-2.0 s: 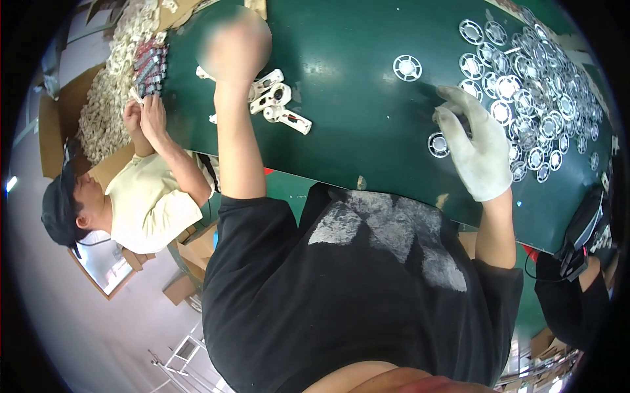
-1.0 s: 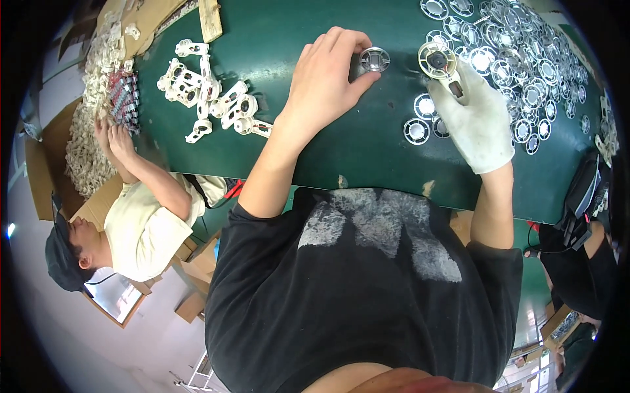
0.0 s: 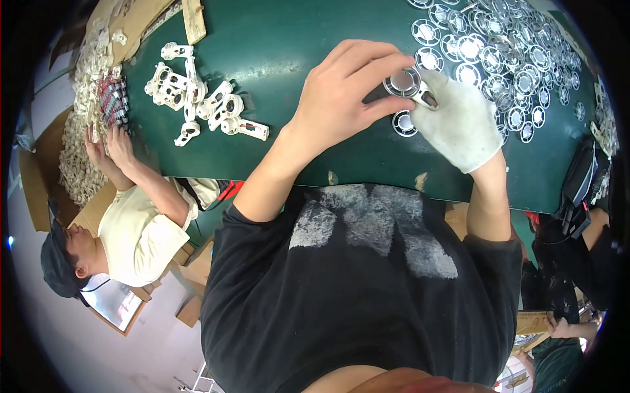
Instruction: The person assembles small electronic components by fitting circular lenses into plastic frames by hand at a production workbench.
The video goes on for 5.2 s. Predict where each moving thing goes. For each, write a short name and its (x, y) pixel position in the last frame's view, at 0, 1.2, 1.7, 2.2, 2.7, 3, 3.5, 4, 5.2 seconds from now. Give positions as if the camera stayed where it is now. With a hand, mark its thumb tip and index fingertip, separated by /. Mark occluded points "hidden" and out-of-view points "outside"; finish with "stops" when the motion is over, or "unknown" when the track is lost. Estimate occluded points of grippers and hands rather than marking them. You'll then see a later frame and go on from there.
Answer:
round silver spoked disc: (402, 81) (399, 99) hidden hidden hidden hidden hidden hidden hidden
white plastic frame: hidden hidden hidden (184, 28) (450, 50) (427, 65) (400, 104) (388, 125) hidden
round silver spoked disc: (405, 123) (405, 123) (405, 123) (405, 123) (405, 123) (384, 119) (380, 96) (377, 131) hidden
left hand: (403, 105)/(410, 60) (410, 105)/(420, 79) outside (185, 30)/(164, 28) (397, 134)/(392, 100) (396, 133)/(390, 96) (401, 118)/(383, 71) (399, 170)/(389, 101) (199, 87)/(184, 83)
right hand: (415, 103)/(415, 84) (385, 112)/(398, 92) (414, 84)/(413, 55) (411, 80)/(411, 44) (431, 66)/(433, 55) (425, 82)/(427, 71) (405, 114)/(400, 89) (390, 146)/(384, 145) (410, 91)/(402, 66)

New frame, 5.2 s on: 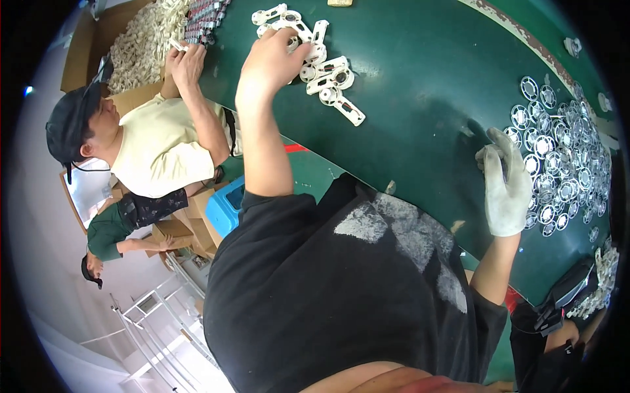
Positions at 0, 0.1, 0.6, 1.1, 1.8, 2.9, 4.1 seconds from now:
white plastic frame: hidden hidden (289, 46) (537, 148) (510, 159) (489, 158) hidden
left hand: (313, 45)/(298, 32) (295, 59)/(283, 44) (293, 54)/(283, 45) (494, 169)/(514, 141) (486, 163)/(503, 156) (494, 173)/(508, 161) outside
right hand: (489, 153)/(491, 132) (486, 155)/(488, 134) (480, 154)/(484, 133) (527, 150)/(535, 134) (505, 162)/(512, 148) (475, 166)/(478, 152) (495, 159)/(507, 138)

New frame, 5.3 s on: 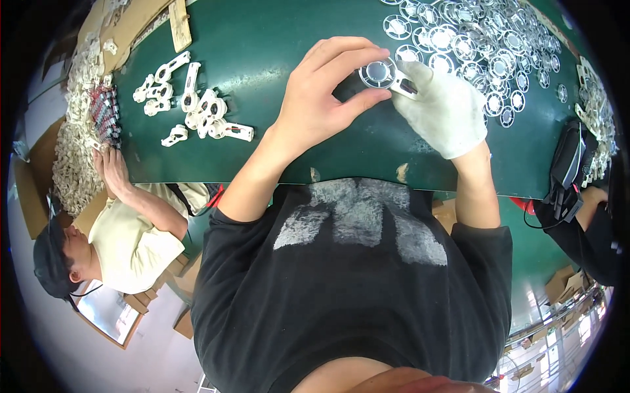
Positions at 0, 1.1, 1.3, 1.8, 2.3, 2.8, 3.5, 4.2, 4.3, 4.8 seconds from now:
white plastic frame: (397, 83) (401, 102) (389, 86) (375, 75) hidden hidden hidden hidden hidden hidden
round silver spoked disc: (377, 72) (384, 104) (384, 99) (375, 85) hidden hidden hidden hidden hidden hidden
white plastic frame: (172, 67) (172, 67) (172, 67) (172, 67) (180, 53) (188, 38) (464, 31) (394, 73) (395, 73) (381, 90)
round silver spoked disc: hidden hidden hidden hidden hidden hidden (421, 86) (336, 86) (335, 84) (364, 83)
left hand: (383, 96)/(385, 54) (376, 112)/(395, 81) (383, 124)/(397, 68) (378, 80)/(387, 63) (186, 8)/outside (195, 57)/(188, 43) (418, 102)/(420, 79) (345, 103)/(335, 71) (347, 103)/(336, 70) (372, 103)/(367, 59)
right hand: (394, 87)/(397, 66) (377, 108)/(381, 89) (373, 111)/(370, 102) (370, 99)/(373, 76) (395, 83)/(391, 62) (383, 92)/(386, 55) (452, 43)/(457, 24) (398, 83)/(403, 63) (399, 83)/(403, 63) (387, 94)/(385, 74)

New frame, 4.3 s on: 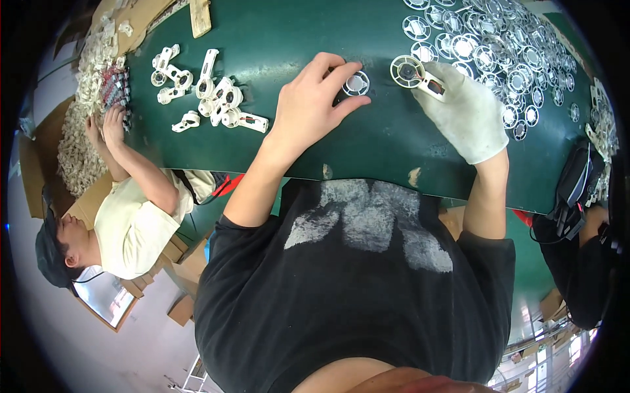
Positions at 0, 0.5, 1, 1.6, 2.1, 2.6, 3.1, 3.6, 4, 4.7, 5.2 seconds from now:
white plastic frame: (417, 77) (403, 93) (418, 104) (395, 79) hidden hidden hidden hidden hidden hidden hidden
round silver spoked disc: (355, 83) (386, 84) (402, 110) (391, 75) hidden hidden hidden hidden hidden hidden hidden
white plastic frame: hidden hidden hidden hidden hidden (162, 46) (489, 49) (465, 54) (438, 95) (437, 104) (413, 75)
round silver spoked disc: (424, 53) (424, 53) (424, 53) (424, 53) (424, 53) (424, 53) (425, 58) (423, 65) (429, 81) (413, 106) (408, 83)
left hand: (365, 102)/(357, 68) (391, 104)/(391, 60) (383, 111)/(417, 82) (400, 66)/(406, 62) (180, 9)/(174, 4) (168, 63)/(160, 56) (425, 81)/(429, 49) (422, 84)/(421, 49) (424, 103)/(435, 58) (399, 111)/(433, 83) (411, 75)/(419, 60)
right hand: (419, 87)/(424, 68) (406, 97)/(407, 77) (394, 114)/(397, 98) (400, 96)/(413, 82) (400, 92)/(398, 69) (390, 95)/(389, 67) (470, 47)/(477, 45) (456, 60)/(466, 54) (431, 95)/(432, 76) (408, 111)/(405, 102) (398, 91)/(403, 75)

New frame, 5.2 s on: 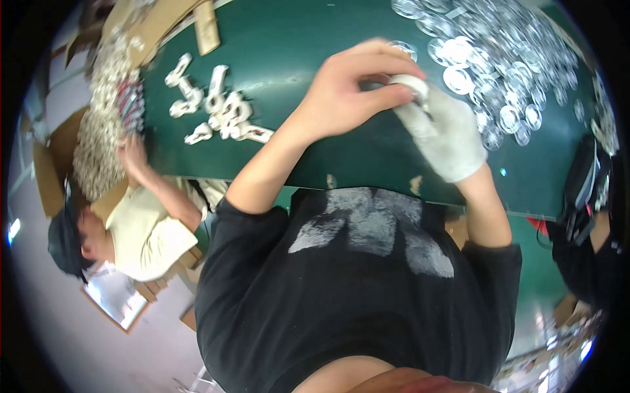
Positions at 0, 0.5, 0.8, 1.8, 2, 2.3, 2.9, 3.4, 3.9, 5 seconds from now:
white plastic frame: (217, 88) (212, 90) (210, 91) (443, 90) (433, 103) (427, 104) (416, 105) (407, 98) hidden hidden
round silver spoked disc: (403, 51) (403, 51) (403, 51) (428, 87) (420, 87) (411, 91) (409, 110) (403, 106) hidden hidden
left hand: (406, 86)/(414, 69) (246, 20)/(236, 18) (218, 103)/(204, 95) (422, 109)/(432, 67) (410, 104)/(424, 70) (401, 107)/(415, 72) (417, 119)/(430, 94) (407, 115)/(424, 89) outside (408, 61)/(452, 24)
right hand: (395, 103)/(401, 86) (425, 93)/(420, 73) (401, 104)/(399, 82) (432, 94)/(436, 90) (424, 106)/(428, 101) (416, 106)/(422, 101) (395, 118)/(401, 97) (390, 115)/(400, 93) (440, 83)/(430, 72) (431, 79)/(426, 67)

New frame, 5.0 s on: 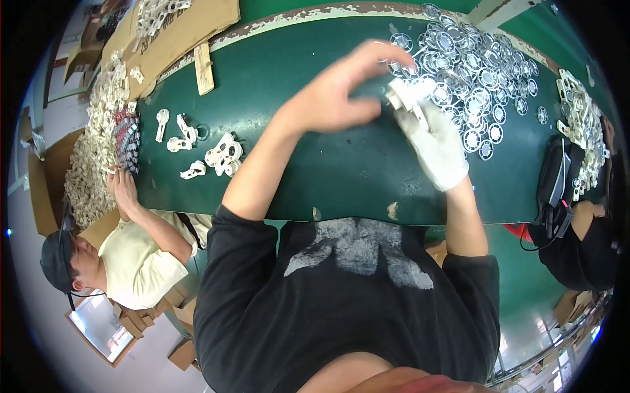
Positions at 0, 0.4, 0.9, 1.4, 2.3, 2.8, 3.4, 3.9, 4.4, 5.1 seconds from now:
white plastic frame: (407, 99) (401, 99) (390, 116) (387, 123) (395, 124) (387, 112) hidden hidden hidden hidden
round silver spoked disc: (399, 66) (349, 75) (348, 104) (373, 115) (392, 135) hidden hidden hidden hidden hidden
white plastic frame: hidden hidden hidden hidden hidden hidden hidden (228, 87) (510, 78) (428, 92)
round silver spoked disc: hidden hidden hidden hidden hidden hidden hidden hidden (423, 142) (385, 137)
left hand: (375, 103)/(410, 66) (365, 88)/(344, 65) (359, 123)/(346, 94) (374, 136)/(369, 98) (387, 155)/(405, 109) (387, 118)/(391, 104) (171, 76)/(166, 79) (216, 105)/(215, 89) (427, 174)/(434, 152) (380, 158)/(396, 128)
right hand: (395, 115)/(392, 105) (402, 112)/(408, 98) (397, 125)/(401, 113) (389, 132)/(391, 112) (376, 142)/(376, 132) (378, 127)/(388, 119) (417, 114)/(410, 104) (380, 141)/(372, 112) (495, 83)/(495, 75) (423, 102)/(430, 82)

